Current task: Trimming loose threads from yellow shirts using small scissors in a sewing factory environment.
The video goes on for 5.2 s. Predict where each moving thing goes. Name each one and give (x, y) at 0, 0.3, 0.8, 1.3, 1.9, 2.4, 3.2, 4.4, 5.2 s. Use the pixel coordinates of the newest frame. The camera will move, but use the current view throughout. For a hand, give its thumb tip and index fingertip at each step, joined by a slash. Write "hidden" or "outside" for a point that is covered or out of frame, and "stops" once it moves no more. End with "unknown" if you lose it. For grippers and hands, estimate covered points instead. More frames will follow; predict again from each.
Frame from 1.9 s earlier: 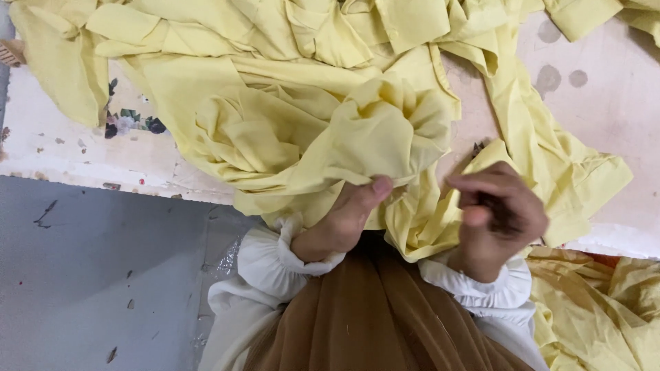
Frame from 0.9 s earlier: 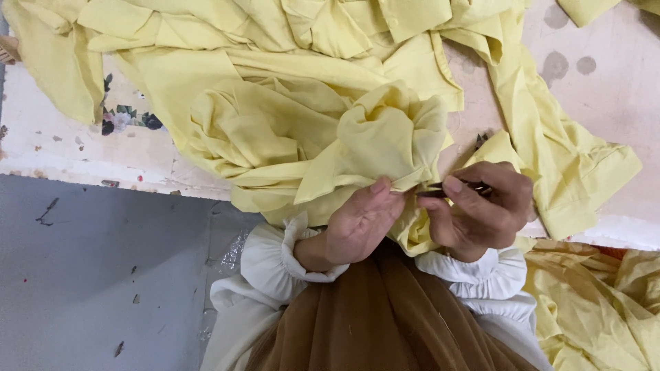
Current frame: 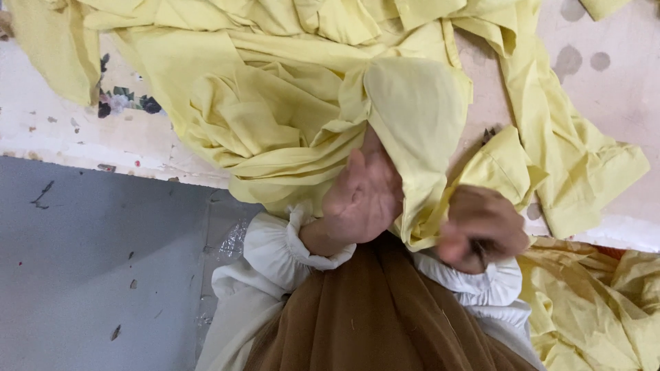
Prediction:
yellow shirt: (345, 129) (347, 128) (349, 154) (356, 155) (377, 160) (416, 160) (459, 126) (426, 135) (380, 115)
small dark thread snips: (480, 250) (465, 273) (429, 166) (511, 177) (560, 113) outside outside (652, 68) outside
left hand: (354, 163)/(388, 162) (349, 152)/(385, 90) (414, 240)/(392, 238) (351, 187)/(382, 135) (373, 145)/(381, 28) (530, 75)/outside outside/(554, 9) outside (574, 66)/(611, 4)
right hand: (438, 249)/(436, 235) (424, 262)/(418, 241) (449, 145)/(406, 151) (451, 201)/(462, 182) (538, 64)/(560, 18) outside outside (546, 30)/(576, 14) outside

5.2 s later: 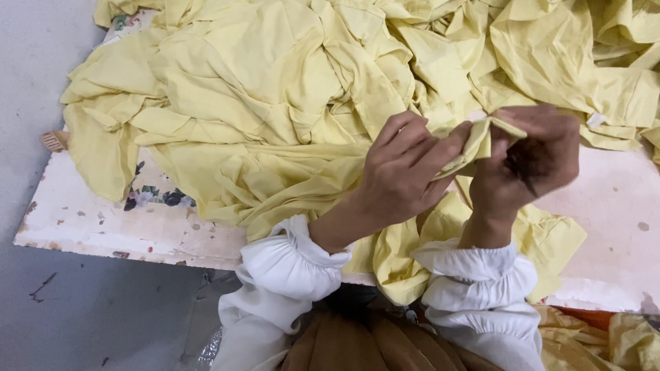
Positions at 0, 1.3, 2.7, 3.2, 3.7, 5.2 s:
yellow shirt: (356, 191) (396, 185) (395, 188) (398, 189) (391, 191) (335, 219)
small dark thread snips: (523, 173) (625, 144) (583, 185) (519, 145) (631, 145) hidden
left hand: (463, 158)/(466, 128) (418, 154)/(395, 147) (406, 121)/(398, 89) (434, 135)/(415, 102) (405, 110)/(399, 78) (299, 237)/(284, 208)
right hand: (498, 121)/(511, 119) (571, 106)/(576, 110) (630, 182)/(598, 187) (471, 117)/(480, 141) (604, 101)/(576, 124) unknown

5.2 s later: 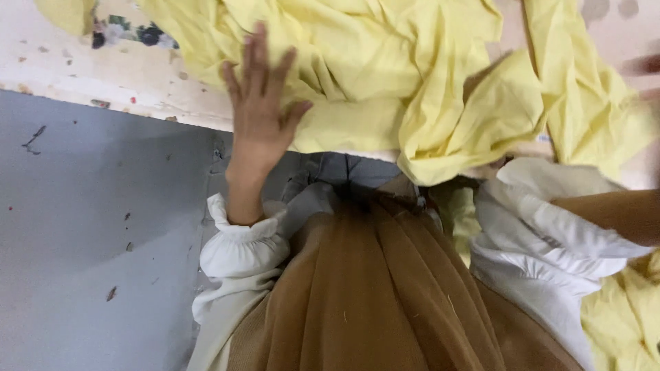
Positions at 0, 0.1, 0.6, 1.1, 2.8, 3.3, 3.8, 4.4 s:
yellow shirt: (361, 72) (362, 71) (371, 66) (361, 82) (373, 82) (373, 78) (373, 82) (371, 76)
small dark thread snips: hidden (576, 155) outside (395, 169) (517, 188) (555, 263) (474, 187) (513, 174)
left hand: (312, 94)/(293, 49) (300, 94)/(275, 51) (245, 47)/(221, 23) (359, 179)/(344, 205) (352, 174)/(348, 174) (381, 175)/(374, 188) (399, 191)/(403, 186) (363, 128)/(397, 105)

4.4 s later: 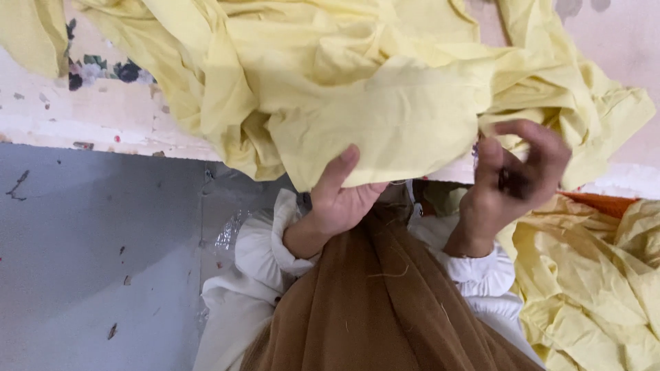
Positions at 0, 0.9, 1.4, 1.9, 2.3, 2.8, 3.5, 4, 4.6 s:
yellow shirt: (356, 93) (358, 80) (343, 92) (339, 96) (339, 96) (337, 95) (328, 99) (325, 100) (321, 101)
small dark thread snips: (510, 181) (571, 179) (455, 201) (475, 160) (452, 165) (455, 210) (488, 196) (510, 163) (468, 138)
left hand: (354, 146)/(386, 120) (321, 136)/(321, 121) (364, 211)/(370, 206) (355, 210)/(357, 203) (341, 209)/(355, 203) (345, 210)/(356, 202) (379, 186)/(362, 141) (375, 199)/(397, 166) (383, 211)/(394, 177)
right hand: (492, 144)/(515, 148) (546, 131)/(595, 121) (419, 192)/(432, 170) (457, 176)/(488, 136) (436, 171)/(454, 157) (429, 221)/(454, 193) (455, 149)/(448, 153) (487, 170)/(459, 163) (422, 112)/(422, 123)

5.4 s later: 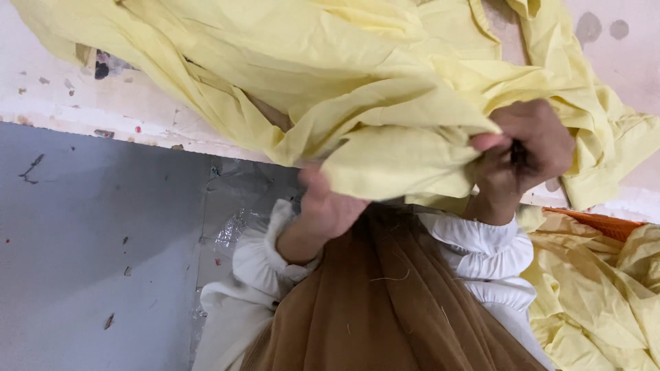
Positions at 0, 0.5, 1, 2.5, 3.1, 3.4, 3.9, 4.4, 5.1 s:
yellow shirt: (351, 88) (365, 90) (359, 84) (360, 79) (353, 83) (358, 83) (351, 84) (366, 88) (371, 89)
small dark thread snips: (518, 153) (456, 199) (496, 230) (460, 118) (531, 243) (435, 179) (487, 191) (587, 149) (581, 110)
left hand: (329, 180)/(361, 138) (406, 190)/(424, 183) (397, 190)/(392, 198) (404, 170)/(410, 175) (385, 165)/(400, 173) (388, 167)/(403, 180) (381, 169)/(385, 172) (297, 80)/(297, 91) (372, 95)/(390, 80)
right hand: (490, 129)/(483, 132) (435, 176)/(425, 161) (460, 190)/(456, 187) (430, 104)/(426, 99) (477, 231)/(480, 214) (422, 185)/(436, 168) (460, 193)/(484, 163) (544, 129)/(529, 134) (559, 80)/(554, 80)

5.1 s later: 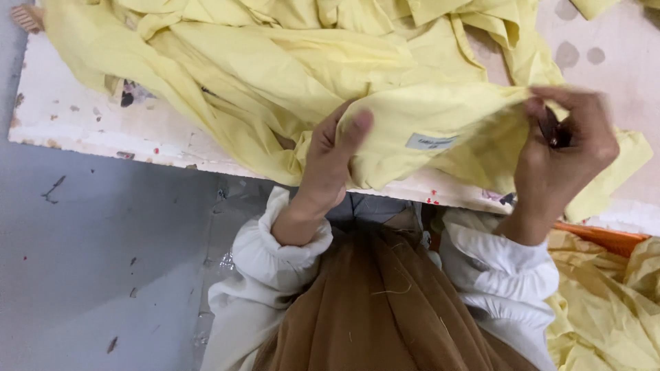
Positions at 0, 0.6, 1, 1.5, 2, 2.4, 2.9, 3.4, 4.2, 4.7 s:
yellow shirt: (366, 113) (353, 113) (366, 114) (362, 115) (383, 123) (379, 111) (373, 97) outside (484, 16) outside
small dark thread snips: (551, 128) (437, 197) (493, 173) (477, 199) (537, 195) (603, 192) (609, 176) outside outside hidden
left hand: (366, 117)/(382, 105) (372, 138)/(359, 132) (371, 133)/(342, 130) (319, 125)/(302, 112) (369, 117)/(331, 74) (445, 157)/(414, 173) (462, 167)/(443, 121) outside unknown
right hand: (529, 103)/(525, 103) (395, 192)/(397, 174) (450, 152)/(448, 150) (454, 190)/(455, 206) (499, 188)/(502, 181) (580, 141)/(560, 147) (570, 141)/(561, 151) outside outside unknown

